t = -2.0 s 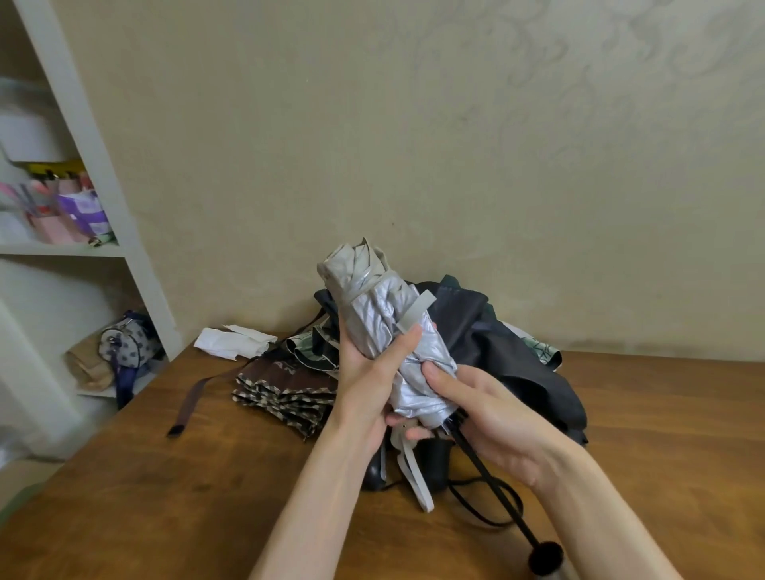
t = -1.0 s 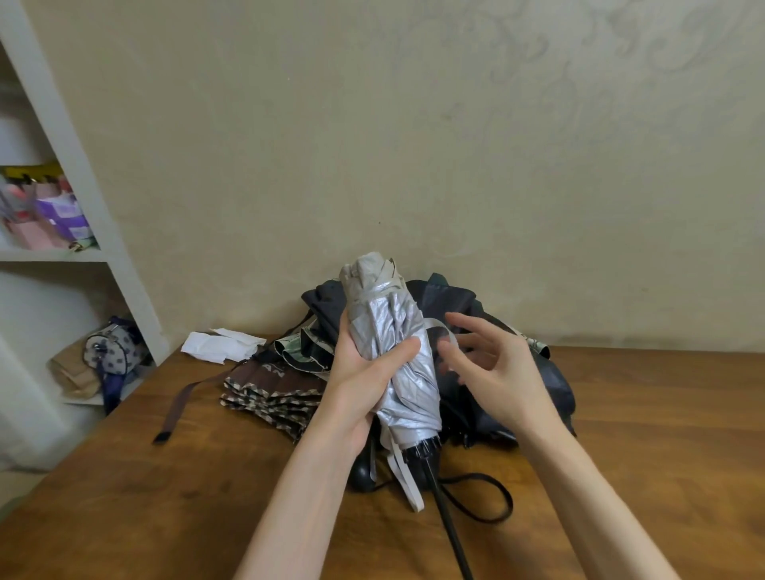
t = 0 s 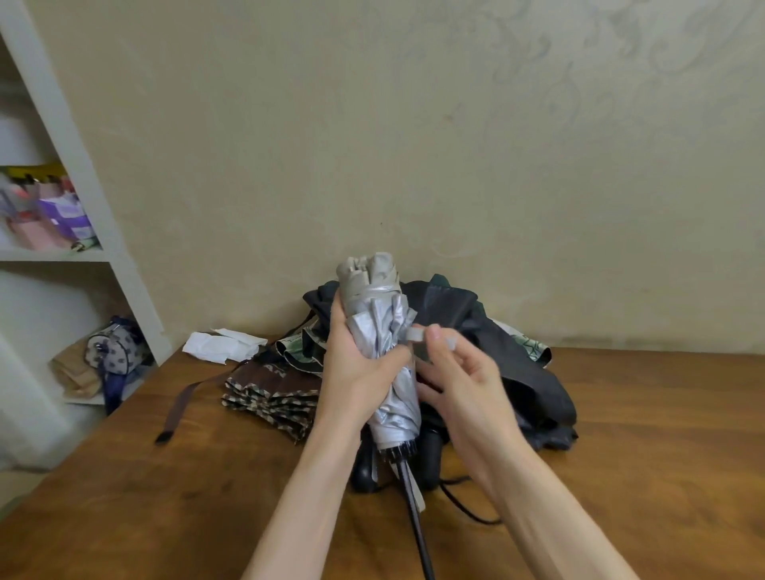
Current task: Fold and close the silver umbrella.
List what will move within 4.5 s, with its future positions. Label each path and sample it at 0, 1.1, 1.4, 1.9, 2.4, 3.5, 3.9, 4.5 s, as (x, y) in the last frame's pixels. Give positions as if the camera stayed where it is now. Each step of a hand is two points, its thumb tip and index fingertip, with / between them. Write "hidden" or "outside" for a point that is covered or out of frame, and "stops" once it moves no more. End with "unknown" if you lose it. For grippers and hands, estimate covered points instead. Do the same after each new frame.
silver folding umbrella: (382, 347) (444, 331) (443, 334) (394, 308) (433, 316) (421, 305) (397, 301) (460, 303)
left hand: (416, 342)/(359, 285) (445, 311)/(466, 320) (444, 313)/(463, 359) (373, 296)/(376, 349) (423, 304)/(414, 285) (420, 321)/(420, 342) (379, 320)/(380, 356) (463, 326)/(458, 340)
right hand: (429, 331)/(403, 346) (479, 307)/(434, 307) (487, 302)/(461, 313) (499, 308)/(485, 339) (466, 312)/(447, 333) (471, 320)/(456, 331) (475, 322)/(464, 343) (481, 307)/(465, 325)

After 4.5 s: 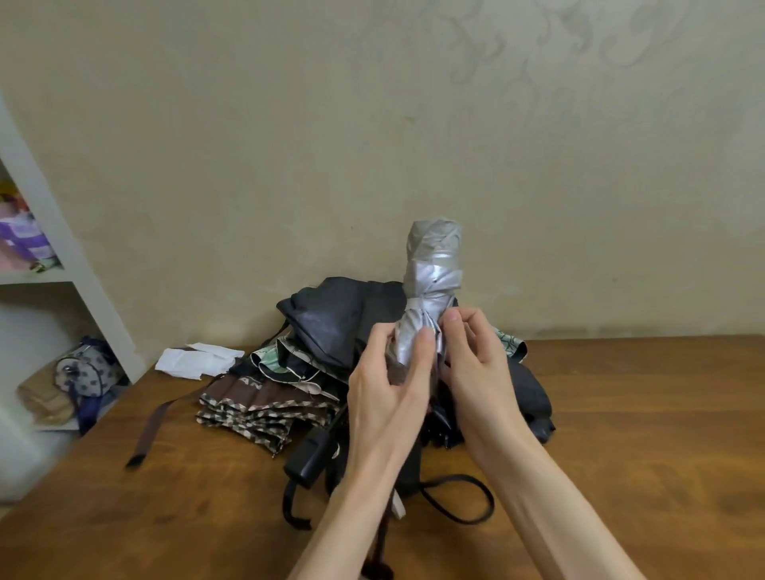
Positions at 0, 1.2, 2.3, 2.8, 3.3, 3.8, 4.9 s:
silver folding umbrella: (426, 305) (416, 301) (426, 296) (428, 299) (438, 301) (441, 302) (399, 335)
left hand: (428, 328)/(425, 342) (420, 342)/(429, 328) (416, 352)/(403, 316) (419, 352)/(407, 319) (419, 360)/(408, 319) (430, 358)/(420, 322) (450, 371)/(433, 367)
right hand: (447, 307)/(433, 326) (448, 302)/(441, 328) (427, 313)/(431, 335) (430, 316)/(428, 334) (428, 319)/(454, 340) (434, 322)/(434, 320) (417, 313)/(402, 358)

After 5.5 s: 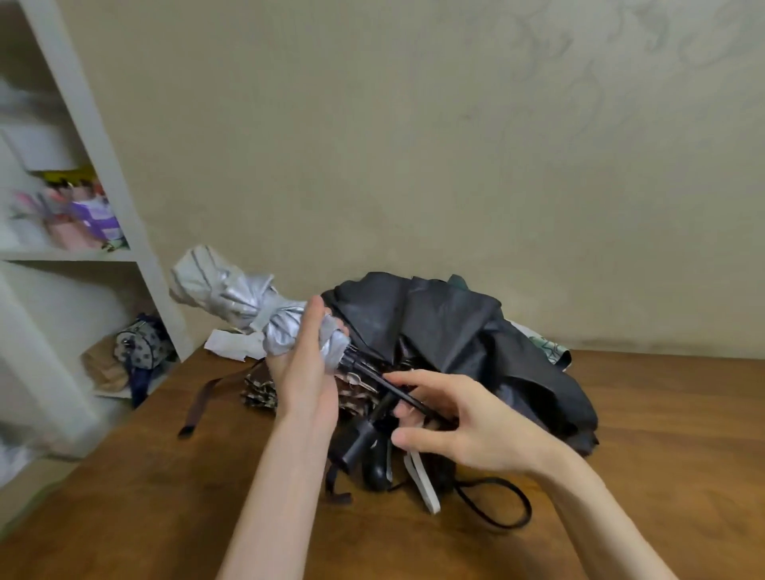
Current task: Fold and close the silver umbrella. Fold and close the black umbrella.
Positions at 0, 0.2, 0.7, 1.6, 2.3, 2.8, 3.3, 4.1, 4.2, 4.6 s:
silver folding umbrella: (265, 313) (242, 329) (354, 335) (342, 337) (332, 333) (467, 348) (687, 408) outside stops
black umbrella with dark green lining: (430, 329) (430, 329) (430, 329) (430, 329) (430, 329) (430, 329) (430, 329) (430, 329) (430, 329) (448, 341)
left hand: (324, 298)/(309, 308) (292, 298)/(297, 312) (422, 321)/(419, 322) (405, 315)/(405, 323) (397, 319)/(388, 322) (512, 395)/(494, 365) (641, 412)/(621, 368) (424, 376)/(418, 360) (396, 385)/(361, 375) (390, 388)/(390, 420)
right hand: (392, 435)/(381, 374) (428, 389)/(422, 371) (463, 329)/(437, 319) (430, 364)/(428, 338) (431, 376)/(430, 348) (464, 339)/(467, 340) (644, 389)/(676, 388) (570, 389)/(573, 364) (544, 379)/(545, 357) (466, 359)/(468, 350)

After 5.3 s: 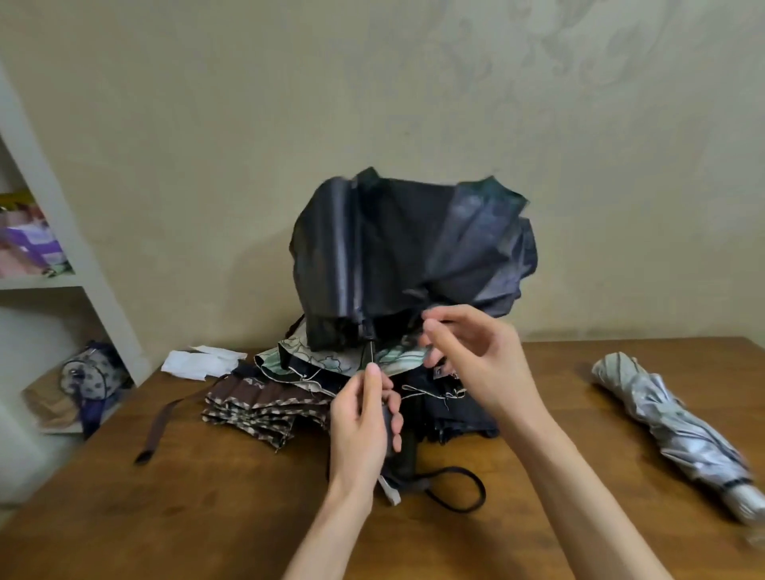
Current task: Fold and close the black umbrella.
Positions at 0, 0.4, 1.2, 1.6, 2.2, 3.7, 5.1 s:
black umbrella with dark green lining: (394, 275) (396, 284) (418, 305) (419, 310) (409, 312) (394, 344) (398, 342)
left hand: (373, 367)/(394, 391) (385, 385)/(404, 403) (418, 419)/(422, 434) (431, 429)/(430, 424) (384, 393)/(414, 403) (378, 396)/(376, 406) (399, 423)/(395, 389)
right hand: (430, 322)/(427, 319) (438, 314)/(446, 307) (433, 324)/(452, 307) (427, 343)/(437, 324) (418, 356)/(424, 335) (458, 332)/(479, 362) (374, 387)/(388, 424)

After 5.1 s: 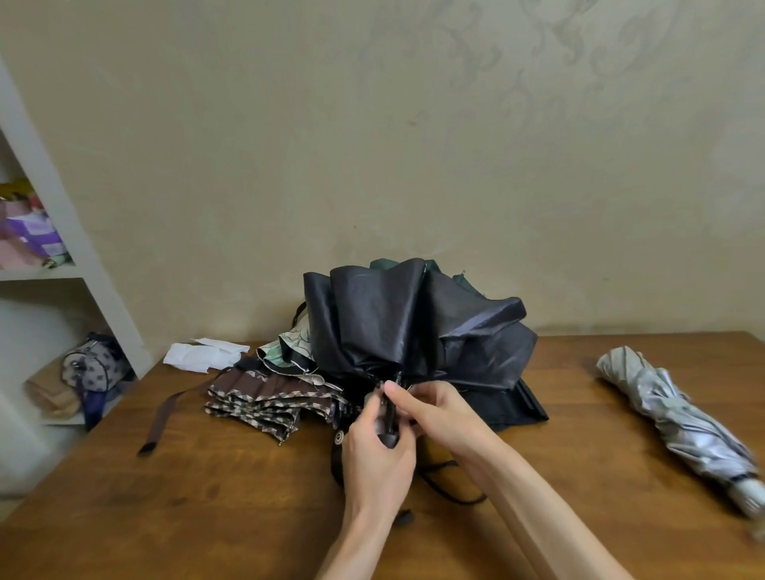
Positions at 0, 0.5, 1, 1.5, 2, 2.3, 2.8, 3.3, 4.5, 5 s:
black umbrella with dark green lining: (404, 335) (409, 335) (429, 328) (417, 314) (396, 303) (388, 301) (373, 302) (337, 314) (350, 332) (375, 328)
left hand: (405, 416)/(400, 381) (412, 424)/(398, 393) (386, 385)/(378, 377) (405, 353)/(404, 394) (391, 358)/(397, 370) (388, 361)/(391, 364) (416, 350)/(405, 349) (377, 352)/(399, 366) (402, 366)/(406, 359) (432, 378)/(423, 362)
right hand: (379, 380)/(393, 417) (386, 377)/(394, 395) (403, 374)/(403, 390) (406, 376)/(422, 397) (410, 352)/(393, 396) (408, 356)/(392, 386) (399, 360)/(393, 359) (388, 388)/(378, 354) (399, 340)/(410, 330) (404, 354)/(429, 325)

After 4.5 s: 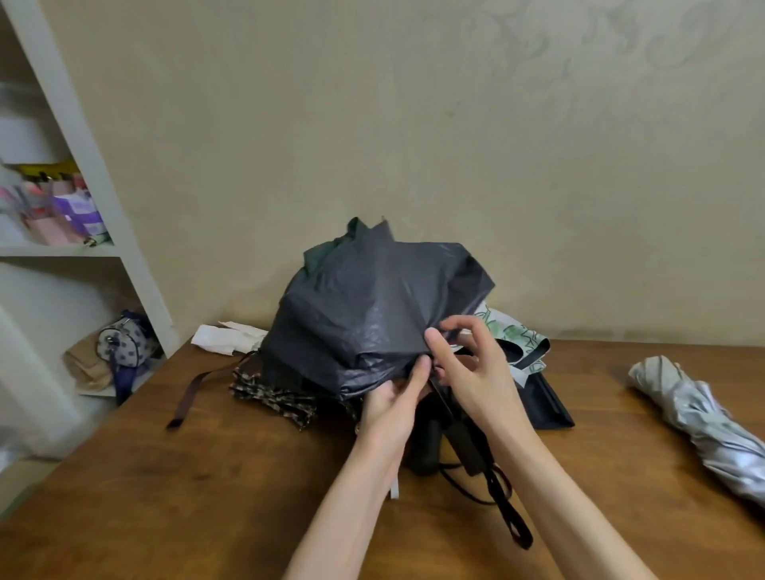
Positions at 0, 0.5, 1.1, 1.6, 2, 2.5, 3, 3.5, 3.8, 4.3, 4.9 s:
black umbrella with dark green lining: (377, 323) (401, 320) (415, 306) (383, 298) (315, 295) (319, 303) (342, 304) (344, 303) (353, 295) (356, 285) (368, 289)
left hand: (428, 361)/(430, 354) (459, 375)/(449, 358) (458, 330)/(384, 311) (399, 321)/(368, 303) (342, 304)/(310, 313) (342, 309)/(318, 326) (365, 314)/(346, 326) (374, 315)/(347, 322) (379, 316)/(360, 318) (385, 311)/(363, 305) (395, 315)/(370, 311)
right hand: (426, 334)/(438, 325) (430, 348)/(456, 321) (418, 369)/(445, 318) (422, 382)/(415, 320) (426, 414)/(416, 389) (395, 389)/(400, 333) (398, 385)/(411, 337) (399, 383)/(408, 348) (405, 385)/(414, 363) (404, 382)/(414, 363) (413, 379)/(425, 371)

